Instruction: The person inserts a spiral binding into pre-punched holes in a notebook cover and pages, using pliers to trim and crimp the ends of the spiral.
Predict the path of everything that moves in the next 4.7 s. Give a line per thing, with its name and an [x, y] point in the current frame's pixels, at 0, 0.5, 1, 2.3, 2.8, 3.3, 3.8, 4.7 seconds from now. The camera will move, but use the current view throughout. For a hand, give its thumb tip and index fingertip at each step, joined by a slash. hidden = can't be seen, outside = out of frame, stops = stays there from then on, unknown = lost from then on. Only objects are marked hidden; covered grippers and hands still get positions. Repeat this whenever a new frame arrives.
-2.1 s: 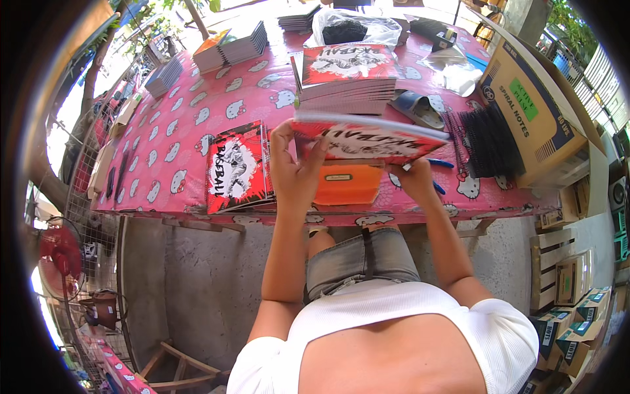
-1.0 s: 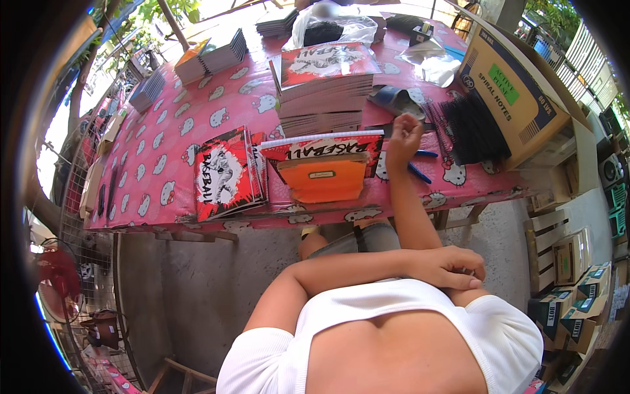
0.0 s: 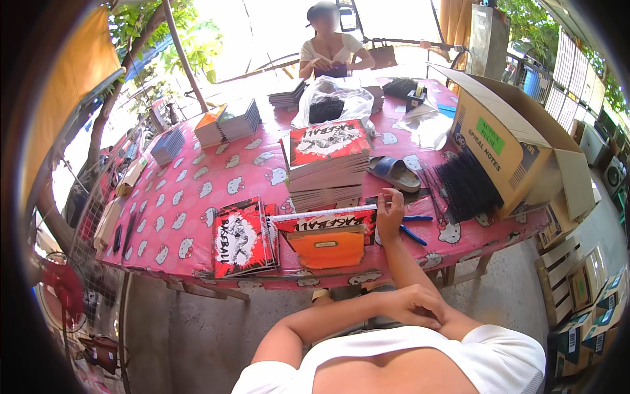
left hand: [429, 327]/[439, 322] [447, 329]/[454, 318] [459, 331]/[466, 322] [447, 326]/[453, 322] [445, 328]/[450, 321] [454, 332]/[468, 321] [375, 217]/[368, 188] [371, 225]/[365, 217]
right hand: [381, 193]/[384, 190] [386, 194]/[389, 190] [384, 193]/[387, 190] [380, 196]/[383, 191] [382, 194]/[384, 190] [381, 195]/[382, 191] [424, 170]/[431, 165] [424, 179]/[424, 173]

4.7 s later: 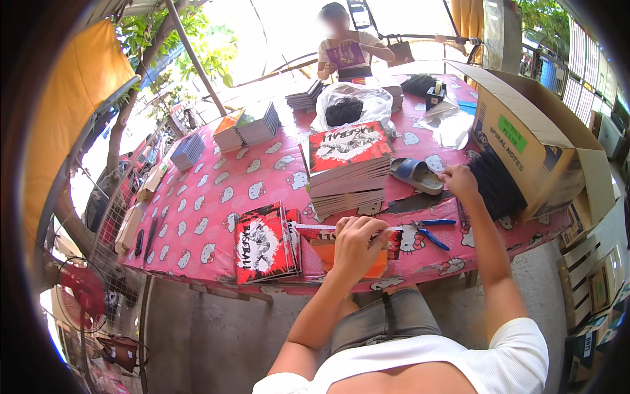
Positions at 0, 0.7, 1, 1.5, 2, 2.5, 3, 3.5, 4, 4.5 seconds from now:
red baseball notebook: [340, 234] [335, 235] [332, 234] [345, 236] [348, 233] [348, 234] [343, 235] [346, 235] [353, 235] [346, 235]
blue slide sandal: [416, 175] [416, 175] [416, 175] [416, 175] [416, 175] [416, 175] [416, 175] [415, 173] [403, 200] [390, 198]
black spiral coil: [453, 187] [423, 226] [415, 222] [414, 227] [411, 231] [403, 234] [402, 234] [417, 232] [409, 227] [404, 225]
left hand: [390, 233]/[384, 225] [390, 239]/[385, 232] [392, 237]/[386, 230] [391, 236]/[381, 227] [382, 236]/[378, 226] [381, 238]/[377, 228] [381, 238]/[374, 228] [375, 236]/[367, 227] [375, 236]/[361, 231] [369, 232]/[353, 219]
right hand: [444, 181]/[444, 175] [410, 220]/[412, 218] [408, 223]/[405, 217] [405, 237]/[401, 225] [403, 234]/[404, 225] [395, 227]/[399, 224] [389, 236]/[395, 228] [418, 182]/[426, 171] [421, 209]/[411, 192] [402, 212]/[393, 195]

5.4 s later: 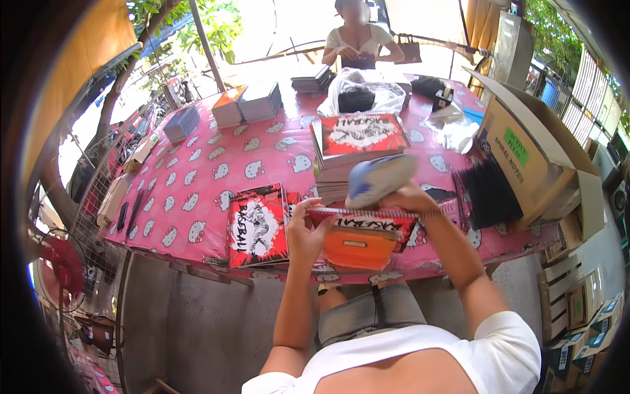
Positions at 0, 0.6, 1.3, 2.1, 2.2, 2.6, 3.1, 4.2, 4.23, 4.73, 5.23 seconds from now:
red baseball notebook: [358, 223] [371, 222] [344, 208] [345, 230] [346, 232] [265, 207] [256, 224] stops
red baseball notebook: [363, 134] [363, 134] [363, 134] [363, 134] [363, 134] [363, 134] [362, 132] [354, 220] stops
blue slide sandal: [381, 180] [353, 189] [431, 174] stops
blue-handled pliers: [463, 217] [463, 217] [463, 217] [400, 268] [399, 274] [422, 232] stops
black spiral coil: [386, 214] [379, 212] [368, 191] [380, 233] [382, 235] [260, 189] [280, 221] stops
black spiral coil: hidden hidden hidden hidden hidden hidden hidden hidden hidden [461, 192] [422, 234]
left hand: [335, 219]/[319, 202] [322, 218]/[318, 205] [321, 199]/[306, 198] [370, 266]/[369, 262] [370, 268]/[369, 264] [186, 234]/[181, 231] [278, 214]/[262, 196] [340, 231]/[306, 211] [335, 231]/[304, 211] [390, 229]/[390, 200] [311, 225]/[287, 212]
right hand: [373, 202]/[359, 182] [366, 200]/[353, 182] [440, 198]/[451, 185] [405, 279]/[408, 255] [404, 278]/[394, 276] [420, 235]/[429, 219] [354, 159]/[349, 143] [386, 247]/[401, 216] [392, 243]/[403, 215] [454, 171]/[461, 168] [411, 257]/[413, 214]

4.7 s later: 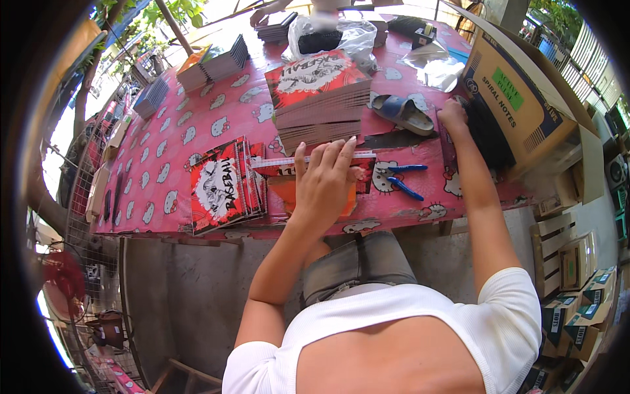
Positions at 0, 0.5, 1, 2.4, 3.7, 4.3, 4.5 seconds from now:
red baseball notebook: [315, 165] [319, 169] [315, 167] [318, 169] [320, 168] [319, 174] [333, 172]
blue slide sandal: [403, 114] [403, 114] [403, 114] [403, 114] [378, 140] [348, 136] [363, 125]
black spiral coil: [445, 133] [397, 179] [408, 155] [389, 162] [402, 166] [374, 162] [366, 159]
left hand: [357, 175]/[354, 142] [268, 178]/[245, 167] [365, 165]/[349, 132] [356, 166]/[345, 161] [356, 170]/[341, 164] [319, 170]/[301, 159] [313, 165]/[293, 156]
right hand: [436, 111]/[445, 107] [386, 205]/[386, 157] [392, 148]/[392, 140] [377, 162]/[383, 153] [389, 148]/[378, 126] [360, 151]/[346, 127] [352, 145]/[341, 124]

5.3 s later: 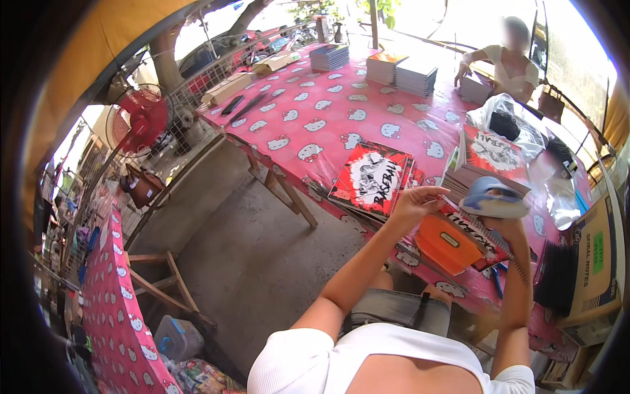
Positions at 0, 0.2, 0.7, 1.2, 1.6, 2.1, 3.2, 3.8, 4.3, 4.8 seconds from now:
red baseball notebook: [471, 229] [472, 229] [469, 229] [460, 222] [458, 221] [453, 221] [447, 217] [440, 221] [368, 179] [375, 171]
blue slide sandal: [494, 200] [554, 202] [539, 211] [524, 220] stops
blue-handled pliers: [497, 277] [497, 277] [497, 277] [497, 277] [497, 277] [497, 277] [499, 273] [462, 286] [501, 262] hidden
black spiral coil: [487, 231] [485, 224] [476, 220] [472, 217] [468, 217] [462, 215] [475, 237] [469, 242] [399, 190] [402, 184]
left hand: [442, 200]/[446, 187] [448, 208]/[450, 196] [447, 206]/[444, 200] [449, 210]/[449, 193] [443, 207]/[444, 193] [435, 205]/[439, 192] [456, 269]/[456, 261] [452, 266]/[457, 259] [330, 181]/[323, 191] [384, 168]/[380, 164]
right hand: [481, 216]/[481, 194] [528, 207]/[533, 203] [509, 201]/[515, 192] [461, 210]/[467, 204] [452, 226]/[464, 210] [438, 226]/[450, 205] [495, 279]/[508, 266] [466, 296]/[465, 284] [497, 262]/[507, 252] [478, 190]/[475, 176]

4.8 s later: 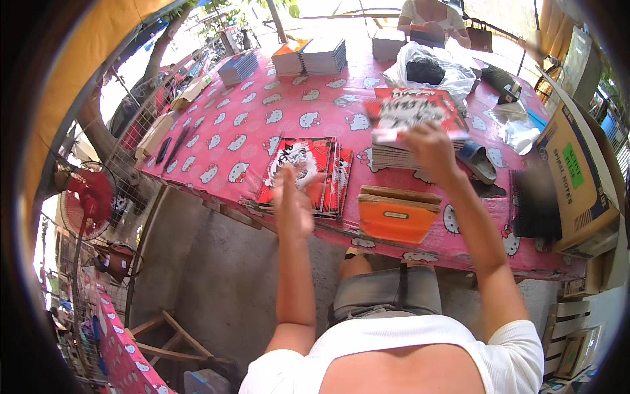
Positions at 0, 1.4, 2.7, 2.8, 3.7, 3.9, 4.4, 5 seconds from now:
red baseball notebook: [416, 114] [401, 190] [393, 190] [392, 189] [398, 192] [397, 192] [397, 194] [391, 197]
black spiral coil: hidden [516, 184] [464, 202] [466, 202] [465, 203] [462, 203] [456, 204] [442, 203]
left hand: [292, 171]/[291, 166] [362, 167]/[353, 159] [441, 202]/[437, 193] [441, 203]/[437, 195] [439, 202]/[432, 191] [432, 202]/[426, 193] [431, 204]/[427, 195] [426, 207]/[425, 187]
right hand: [406, 151]/[397, 137] [504, 174]/[512, 172] [455, 204]/[454, 191] [457, 202]/[454, 191] [457, 204]/[454, 193] [456, 202]/[457, 189] [450, 200]/[456, 194] [442, 202]/[444, 197]

